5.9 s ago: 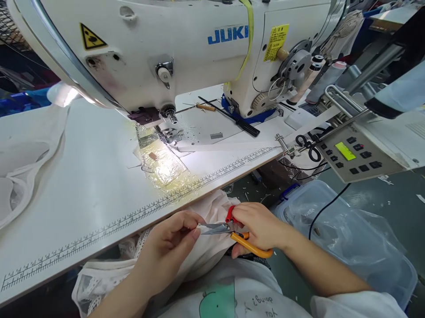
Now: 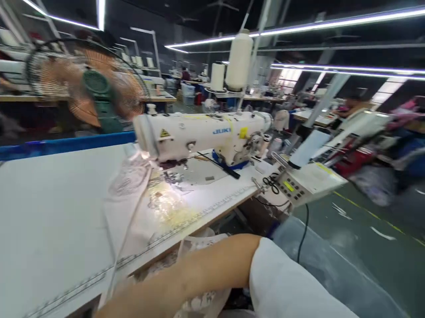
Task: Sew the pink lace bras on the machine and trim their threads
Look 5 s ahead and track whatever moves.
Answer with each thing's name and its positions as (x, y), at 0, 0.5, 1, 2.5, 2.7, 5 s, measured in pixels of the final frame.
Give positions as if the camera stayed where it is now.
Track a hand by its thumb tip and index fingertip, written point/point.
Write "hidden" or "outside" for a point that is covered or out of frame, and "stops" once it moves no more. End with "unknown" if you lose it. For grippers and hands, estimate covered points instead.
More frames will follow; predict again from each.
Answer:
orange and red handled scissors: hidden (150, 263) (129, 276) (104, 303) (156, 287) hidden

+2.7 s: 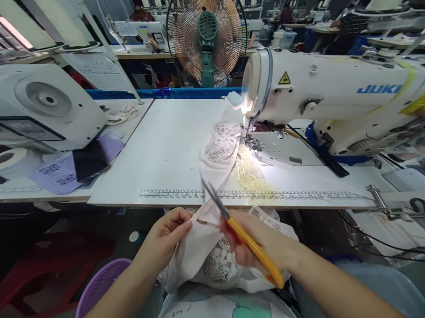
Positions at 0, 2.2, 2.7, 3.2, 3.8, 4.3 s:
orange and red handled scissors: (234, 226) hidden (253, 237) (272, 221) (299, 197) (286, 207)
pink lace bra: (206, 252) (232, 255) (216, 259) (205, 264) (258, 258) (246, 255)
left hand: (196, 222)/(189, 228) (198, 245)/(201, 252) (188, 239)/(210, 237) (205, 211)/(205, 195) (261, 225)/(262, 212) (262, 217)/(251, 225)

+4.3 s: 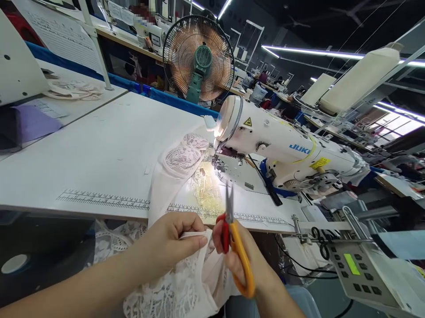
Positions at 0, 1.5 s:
orange and red handled scissors: (232, 230) (217, 250)
pink lace bra: (183, 283) (168, 282)
left hand: (209, 238)/(197, 247) (200, 230)/(187, 236)
right hand: (221, 256)/(218, 244) (208, 268)/(218, 270)

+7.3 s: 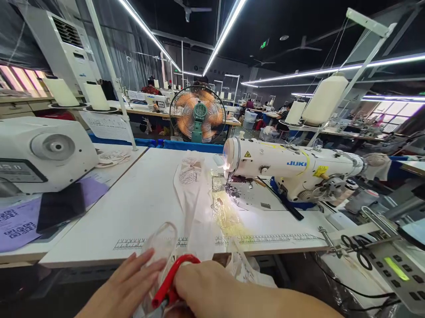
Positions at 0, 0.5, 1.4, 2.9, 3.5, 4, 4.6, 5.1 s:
orange and red handled scissors: (169, 287) (216, 237) (196, 238) (226, 276) (214, 286) (219, 282) (283, 247) (258, 265)
pink lace bra: (156, 265) (168, 313) (209, 288) (188, 302) (184, 305) (188, 305) (232, 303) (222, 316)
right hand: outside/(178, 308) (216, 251)/(228, 245) (206, 251)/(212, 240) (224, 310)/(241, 295) outside/(226, 317) (211, 311)/(233, 298) (258, 261)/(261, 264) (253, 269)/(261, 270)

